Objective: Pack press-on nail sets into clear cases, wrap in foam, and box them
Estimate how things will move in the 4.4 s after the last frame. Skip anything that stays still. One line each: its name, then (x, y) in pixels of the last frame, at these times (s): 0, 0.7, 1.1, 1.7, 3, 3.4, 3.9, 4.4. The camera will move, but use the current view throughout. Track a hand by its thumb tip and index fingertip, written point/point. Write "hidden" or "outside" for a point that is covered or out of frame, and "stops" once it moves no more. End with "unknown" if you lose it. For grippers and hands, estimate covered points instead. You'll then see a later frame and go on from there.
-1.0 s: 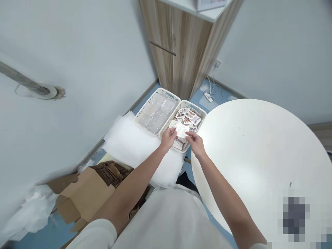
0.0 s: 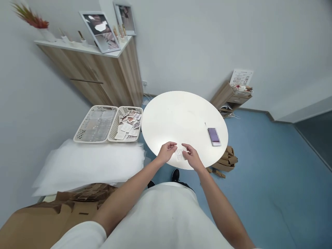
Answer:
white card of red press-on nails: (179, 151) (200, 141) (202, 140) (202, 140) (178, 141) (159, 142) (155, 140) (153, 136)
left hand: (177, 148)/(177, 146) (198, 142)/(198, 142) (200, 147)/(200, 144) (197, 138)/(196, 138) (175, 147)/(173, 138) (157, 148)/(154, 140) (153, 148)/(152, 139) (152, 148)/(153, 139)
right hand: (184, 152)/(182, 145) (205, 141)/(203, 141) (207, 140)/(204, 139) (208, 141)/(205, 140) (182, 145)/(182, 137) (161, 144)/(163, 138) (159, 148)/(160, 139) (157, 149)/(155, 141)

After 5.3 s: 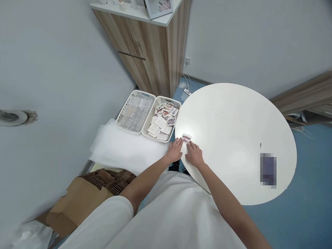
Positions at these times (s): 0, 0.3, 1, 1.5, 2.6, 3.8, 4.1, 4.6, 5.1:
clear hinged plastic case: hidden hidden hidden hidden hidden (129, 114) (130, 121) (160, 170) (209, 184)
left hand: (182, 153)/(184, 141) (182, 153)/(184, 140) (181, 190)/(179, 180) (166, 203)/(165, 189) (137, 164)/(137, 152) (127, 120)/(124, 116) (126, 125)/(124, 123) (154, 172)/(155, 168) (203, 186)/(199, 179)
right hand: (188, 155)/(187, 145) (187, 155)/(188, 143) (202, 185)/(199, 173) (181, 189)/(176, 178) (149, 151)/(147, 144) (129, 118)/(133, 112) (132, 122)/(134, 115) (164, 172)/(168, 158) (224, 189)/(221, 177)

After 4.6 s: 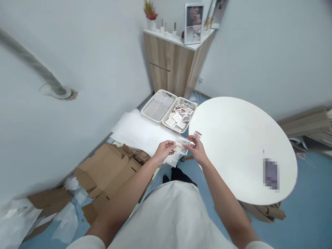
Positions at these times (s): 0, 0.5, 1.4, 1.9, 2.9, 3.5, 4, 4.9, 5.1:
clear hinged plastic case: (182, 145) (220, 161) (248, 162) (252, 166) (258, 170) (254, 171) (244, 169) (231, 165) (231, 165)
left hand: (177, 145)/(176, 145) (217, 162)/(212, 160) (248, 166)/(241, 162) (252, 162)/(245, 158) (259, 180)/(252, 160) (250, 174)/(243, 164) (245, 175)/(237, 167) (227, 172)/(222, 164) (227, 173)/(222, 166)
right hand: (186, 145)/(189, 138) (234, 165)/(232, 159) (261, 169)/(258, 166) (259, 181)/(263, 167) (264, 182)/(267, 171) (269, 174)/(262, 167) (256, 163)/(247, 160) (240, 176)/(237, 170) (240, 178)/(236, 172)

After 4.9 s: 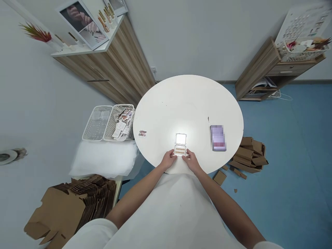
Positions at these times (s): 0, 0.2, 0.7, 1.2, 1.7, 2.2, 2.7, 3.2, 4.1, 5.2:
white card of red press-on nails: (143, 133) (143, 133) (143, 133) (143, 133) (143, 133) (143, 134) (143, 136) (153, 144) (180, 147) (178, 148)
left hand: (176, 157)/(174, 150) (176, 158)/(173, 152) (177, 155)/(175, 149) (171, 161)/(170, 156) (147, 151)/(147, 147) (143, 139)/(141, 128) (142, 140)/(143, 131) (150, 149)/(153, 137) (177, 153)/(178, 142) (176, 152)/(175, 144)
right hand: (184, 156)/(186, 149) (184, 158)/(187, 151) (184, 156)/(186, 149) (186, 160)/(188, 153) (164, 157)/(164, 155) (149, 145)/(151, 140) (146, 147)/(152, 137) (155, 152)/(160, 141) (185, 153)/(185, 143) (183, 153)/(182, 144)

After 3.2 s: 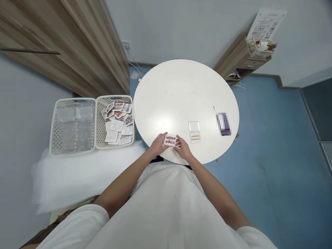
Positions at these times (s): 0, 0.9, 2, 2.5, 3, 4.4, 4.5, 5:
white card of red press-on nails: (170, 140) (195, 138) (195, 139) (196, 153) (193, 162) (196, 165) (196, 167) (199, 168)
clear hinged plastic case: (195, 136) (195, 136) (195, 138) (196, 152) (193, 161) (196, 165) (197, 166) (199, 168)
left hand: (168, 146)/(168, 133) (193, 144)/(192, 133) (193, 143)/(189, 136) (193, 154)/(189, 148) (189, 161)/(186, 157) (191, 164)/(190, 157) (192, 166)/(191, 158) (190, 161)/(193, 159)
right hand: (174, 148)/(176, 135) (200, 143)/(198, 133) (201, 143)/(197, 135) (203, 156)/(201, 145) (203, 161)/(200, 153) (205, 161)/(201, 151) (206, 159)/(202, 150) (211, 163)/(206, 157)

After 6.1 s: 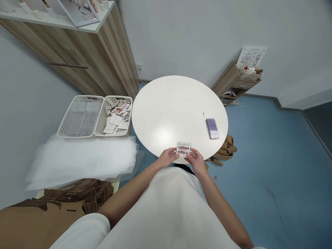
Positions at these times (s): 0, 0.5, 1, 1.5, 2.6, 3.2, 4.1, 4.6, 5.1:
white card of red press-on nails: (183, 149) (201, 143) (205, 139) (204, 139) (156, 130) (142, 128) (140, 124) (139, 121) (139, 121)
clear hinged plastic case: (183, 149) (201, 143) (205, 139) (204, 138) (156, 130) (142, 128) (140, 123) (139, 121) (139, 121)
left hand: (180, 155)/(180, 150) (200, 148)/(196, 154) (204, 144)/(202, 148) (203, 145)/(198, 135) (154, 136)/(151, 127) (142, 134)/(137, 127) (141, 131)/(136, 126) stops
right hand: (188, 154)/(189, 149) (206, 147)/(204, 143) (209, 142)/(207, 141) (210, 142)/(207, 134) (159, 136)/(161, 125) (147, 133)/(147, 123) (143, 130)/(146, 123) (143, 130)/(146, 120) (143, 130)/(145, 120)

